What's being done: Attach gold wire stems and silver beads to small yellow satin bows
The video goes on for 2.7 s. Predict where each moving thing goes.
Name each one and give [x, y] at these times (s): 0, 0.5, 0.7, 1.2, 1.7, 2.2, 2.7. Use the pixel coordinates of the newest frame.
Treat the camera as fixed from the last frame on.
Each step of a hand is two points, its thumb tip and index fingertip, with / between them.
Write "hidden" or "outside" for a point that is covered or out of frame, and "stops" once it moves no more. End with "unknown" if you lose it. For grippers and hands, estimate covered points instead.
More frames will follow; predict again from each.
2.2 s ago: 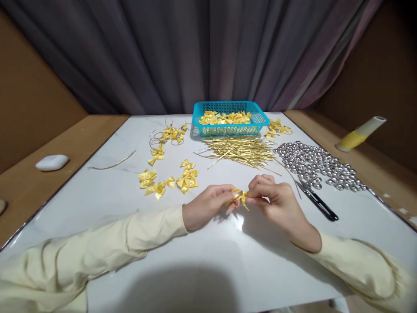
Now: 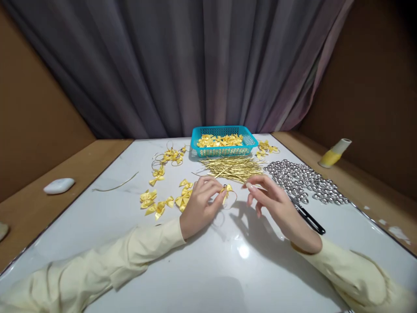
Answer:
yellow satin bow with gold wire and silver bead: [227, 190] [243, 190] [244, 193] [241, 207] [241, 207] [246, 217] [246, 223]
left hand: [226, 193]/[228, 197] [240, 197]/[244, 199] [241, 197]/[241, 205] [245, 206]/[241, 216] [244, 204]/[241, 215] [247, 213]/[243, 225] [246, 222]/[241, 232]
right hand: [250, 189]/[246, 188] [251, 197]/[248, 186] [250, 203]/[249, 206] [246, 207]/[251, 216] [247, 201]/[252, 214] [275, 176]/[277, 194] [281, 173]/[281, 191]

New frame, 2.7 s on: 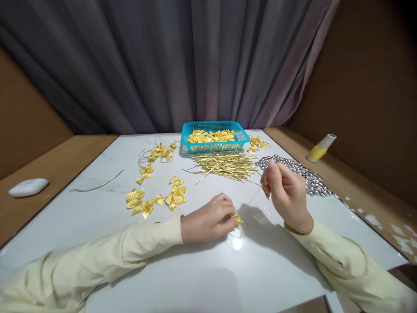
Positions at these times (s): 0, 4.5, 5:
yellow satin bow with gold wire and silver bead: [237, 220] [218, 216] [218, 214]
right hand: [270, 169]/[271, 187] [226, 220]/[239, 220] [225, 218]/[239, 218]

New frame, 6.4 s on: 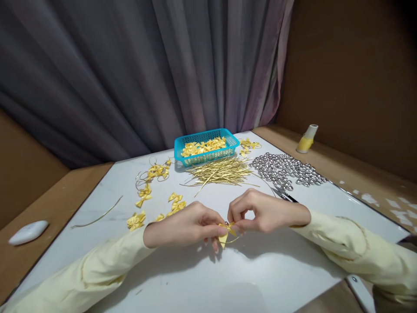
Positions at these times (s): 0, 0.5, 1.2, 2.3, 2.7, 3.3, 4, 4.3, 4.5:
yellow satin bow with gold wire and silver bead: [225, 231] [226, 230] [221, 217] [220, 208] [217, 205] [215, 198] stops
left hand: [228, 230]/[228, 245] [227, 226]/[228, 241] [219, 218]/[219, 231] [218, 209]/[221, 217] [215, 206]/[217, 215] [215, 199]/[216, 215] [216, 200]/[217, 217] stops
right hand: [237, 227]/[242, 236] [237, 223]/[238, 231] [232, 187]/[239, 201] [229, 204]/[230, 209] [222, 214]/[216, 213] [225, 213]/[224, 221] [229, 210]/[232, 222] stops

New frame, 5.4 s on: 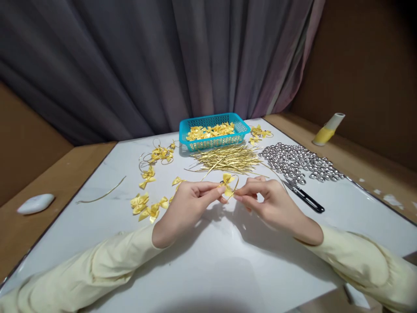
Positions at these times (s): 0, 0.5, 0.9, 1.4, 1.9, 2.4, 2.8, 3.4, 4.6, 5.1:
left hand: [225, 188]/[227, 203] [226, 188]/[228, 205] [228, 188]/[229, 206] [227, 188]/[228, 204] [228, 188]/[229, 206] [227, 188]/[231, 203] [227, 187]/[230, 203] [230, 189]/[235, 208] [228, 187]/[228, 201] [226, 184]/[223, 201]

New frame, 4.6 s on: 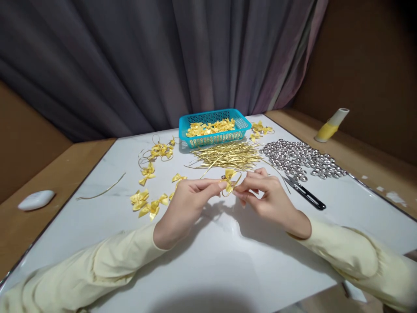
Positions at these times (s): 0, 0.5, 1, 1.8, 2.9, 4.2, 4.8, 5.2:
left hand: [227, 183]/[227, 198] [225, 181]/[223, 198] [226, 185]/[224, 200] [226, 186]/[227, 200] [224, 193]/[231, 196] [222, 186]/[228, 197] stops

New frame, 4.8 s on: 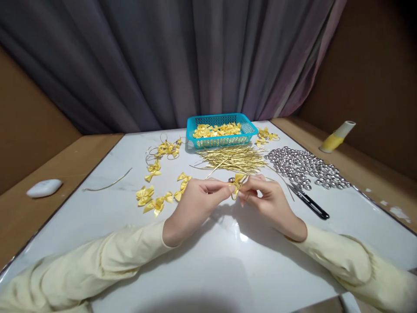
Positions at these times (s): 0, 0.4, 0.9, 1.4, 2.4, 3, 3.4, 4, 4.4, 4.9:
right hand: [240, 191]/[243, 204] [249, 192]/[246, 203] [249, 191]/[246, 203] [245, 189]/[247, 202] [246, 190]/[247, 201] [245, 191]/[247, 202] [241, 193]/[245, 204] [240, 196]/[247, 206] stops

